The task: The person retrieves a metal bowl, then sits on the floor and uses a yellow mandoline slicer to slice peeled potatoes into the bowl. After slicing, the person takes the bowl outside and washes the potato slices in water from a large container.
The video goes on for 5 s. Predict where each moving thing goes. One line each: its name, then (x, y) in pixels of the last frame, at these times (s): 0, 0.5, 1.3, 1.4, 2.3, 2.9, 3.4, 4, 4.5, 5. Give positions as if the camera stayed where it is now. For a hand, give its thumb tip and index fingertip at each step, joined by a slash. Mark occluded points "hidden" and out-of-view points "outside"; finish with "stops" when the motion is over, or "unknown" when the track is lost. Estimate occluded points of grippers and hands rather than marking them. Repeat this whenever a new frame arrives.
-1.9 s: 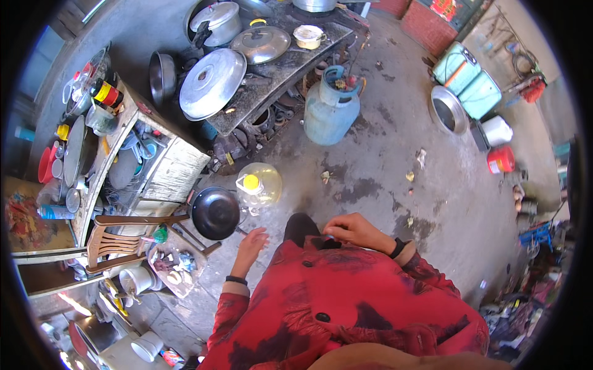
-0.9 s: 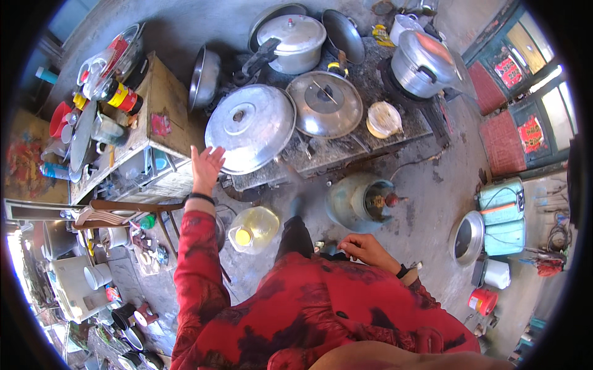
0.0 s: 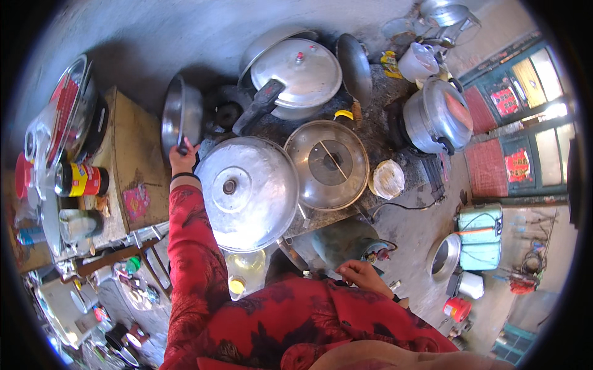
left hand: (175, 142)/(185, 141) (195, 145)/(198, 147) (180, 139)/(186, 142) (181, 139)/(186, 141) (194, 172)/(178, 165) (349, 245)/(339, 234) (360, 260)/(356, 253) (257, 305)/(259, 288) (164, 151)/(174, 144) (167, 144)/(171, 141)
right hand: (342, 268)/(338, 273) (343, 268)/(340, 270) (332, 273)/(328, 274) (334, 274)/(331, 276) (391, 296)/(385, 296) (429, 298)/(423, 300) (440, 269)/(436, 270) (398, 282)/(396, 282) (354, 278)/(353, 282) (342, 285)/(338, 287)

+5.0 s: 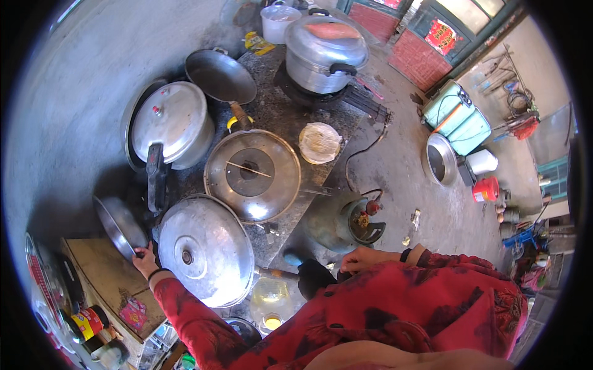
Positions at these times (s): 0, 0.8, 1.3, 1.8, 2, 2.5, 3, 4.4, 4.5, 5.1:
stainless steel bowl: (120, 227) outside outside outside outside outside outside outside outside (79, 350)
left hand: (133, 252)/(135, 247) outside/(296, 359) outside outside outside outside outside unknown
right hand: (344, 270)/(344, 272) (402, 266)/(400, 265) (399, 324)/(395, 321) (336, 334)/(341, 330) (317, 310)/(321, 305) outside outside unknown

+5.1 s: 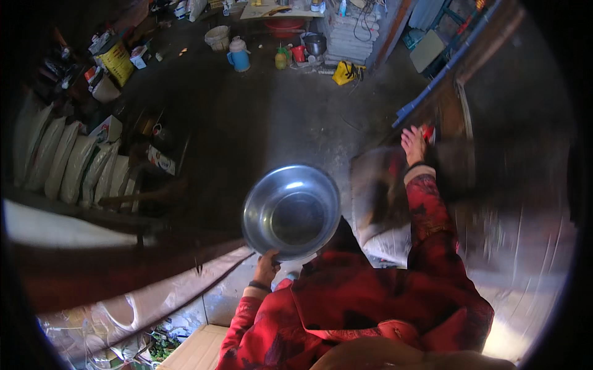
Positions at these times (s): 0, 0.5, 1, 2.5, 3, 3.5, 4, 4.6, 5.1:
stainless steel bowl: (292, 212) (232, 193) (196, 148) (216, 27) stops
wooden door with red decoration: (445, 185) (461, 137) stops
left hand: (275, 251)/(275, 254) (237, 208)/(244, 207) (195, 143)/(201, 146) (157, 66)/(156, 75) (156, 63)/(157, 70) (128, 75)/(129, 79) (116, 81)/(118, 85) (85, 102)/(86, 105) (82, 84)/(82, 85)
right hand: (420, 128)/(409, 127) (361, 139)/(358, 146) (268, 84)/(272, 92) (219, 42)/(219, 47) (198, 37)/(202, 38) (165, 36)/(167, 36) (114, 58)/(116, 60) (97, 70)/(98, 71) (93, 84)/(95, 85)

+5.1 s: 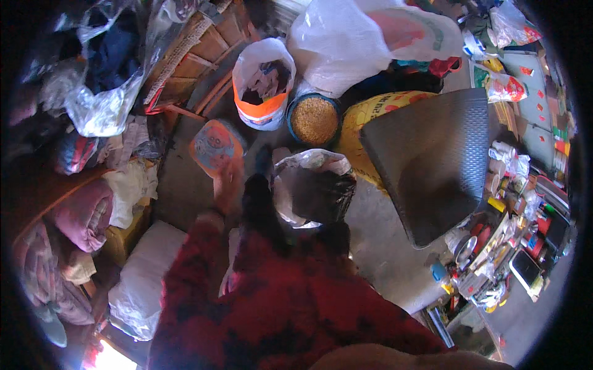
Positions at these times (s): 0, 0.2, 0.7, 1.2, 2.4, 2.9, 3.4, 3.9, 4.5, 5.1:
left hand: (241, 167)/(240, 161) (269, 88)/(269, 82) (268, 73)/(268, 68) (240, 87)/(243, 78) (448, 274)/(450, 272) (461, 290)/(462, 290) (460, 306)/(460, 305) (463, 315)/(463, 315) (462, 315)/(462, 314) (488, 261)/(489, 258)
right hand: (332, 259)/(334, 257) (309, 272)/(312, 270) (287, 279)/(289, 275) (316, 260)/(319, 252) (440, 283)/(441, 279) (457, 283)/(458, 281) (465, 303)/(468, 298) (469, 305)/(471, 301) (469, 309)/(470, 305) (475, 294)/(472, 293)

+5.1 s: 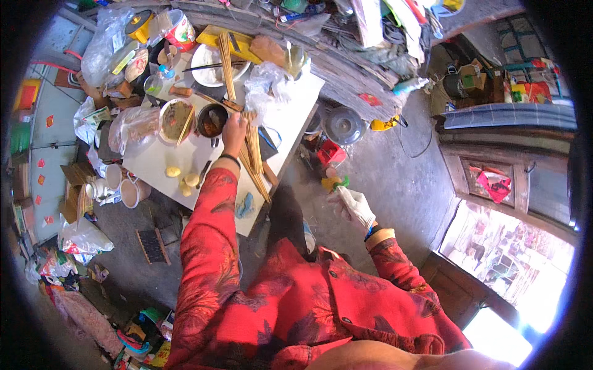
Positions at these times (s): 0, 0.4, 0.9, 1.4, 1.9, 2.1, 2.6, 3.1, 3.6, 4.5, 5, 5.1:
yellow mandoline slicer: (232, 43) (232, 43) (232, 43) (232, 43) (229, 41) (231, 39) (232, 40) (207, 40) (240, 211) (250, 318) (187, 337) (179, 337)
bundle of wooden chopsticks: (227, 67) (226, 66) (238, 117) (260, 130) stops
left hand: (243, 117)/(238, 113) (240, 95)/(230, 96) (267, 141)/(260, 142) (250, 93)/(250, 93) (259, 64)/(260, 68) (264, 60)/(261, 64) (262, 58)/(259, 61) (237, 79)/(230, 79) (266, 242)/(263, 235) (268, 312)/(267, 300) (197, 345)/(195, 338) (185, 346)/(184, 339)
right hand: (341, 188)/(332, 201) (312, 135)/(309, 142) (295, 131)/(296, 138) (331, 173)/(332, 182) (334, 184)/(333, 193) (333, 182)/(331, 190) (336, 192)/(334, 199) (335, 199)/(333, 204) (376, 232)/(369, 231) (281, 300)/(275, 298) (262, 309)/(263, 306) (288, 309)/(292, 302)

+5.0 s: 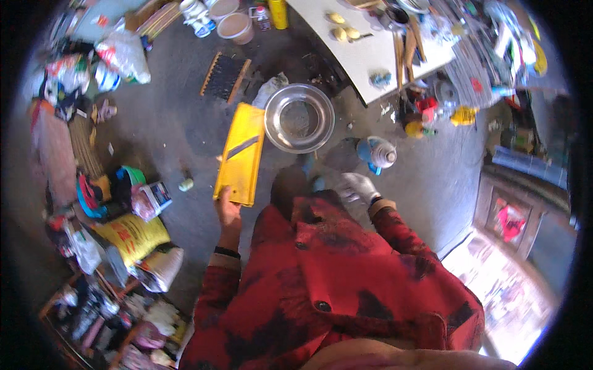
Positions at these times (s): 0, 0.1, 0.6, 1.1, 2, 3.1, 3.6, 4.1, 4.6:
yellow mandoline slicer: (240, 154) (216, 154) (192, 100) (218, 64) (293, 76) (296, 86) (286, 84) (284, 81) hidden
left hand: (225, 188)/(225, 180) (201, 185)/(203, 177) (170, 112)/(176, 112) (187, 66)/(195, 68) (276, 58)/(281, 65) (298, 105)/(306, 111) (293, 106)/(293, 111) (296, 109)/(294, 115) (298, 116)/(298, 122)
right hand: (350, 176)/(343, 179) (362, 200)/(365, 197) (290, 219)/(291, 222) (283, 202)/(281, 199) (328, 53)/(342, 51) (340, 36)/(348, 35) (327, 58)/(336, 59) (345, 43)/(347, 46) (338, 36)/(346, 36)

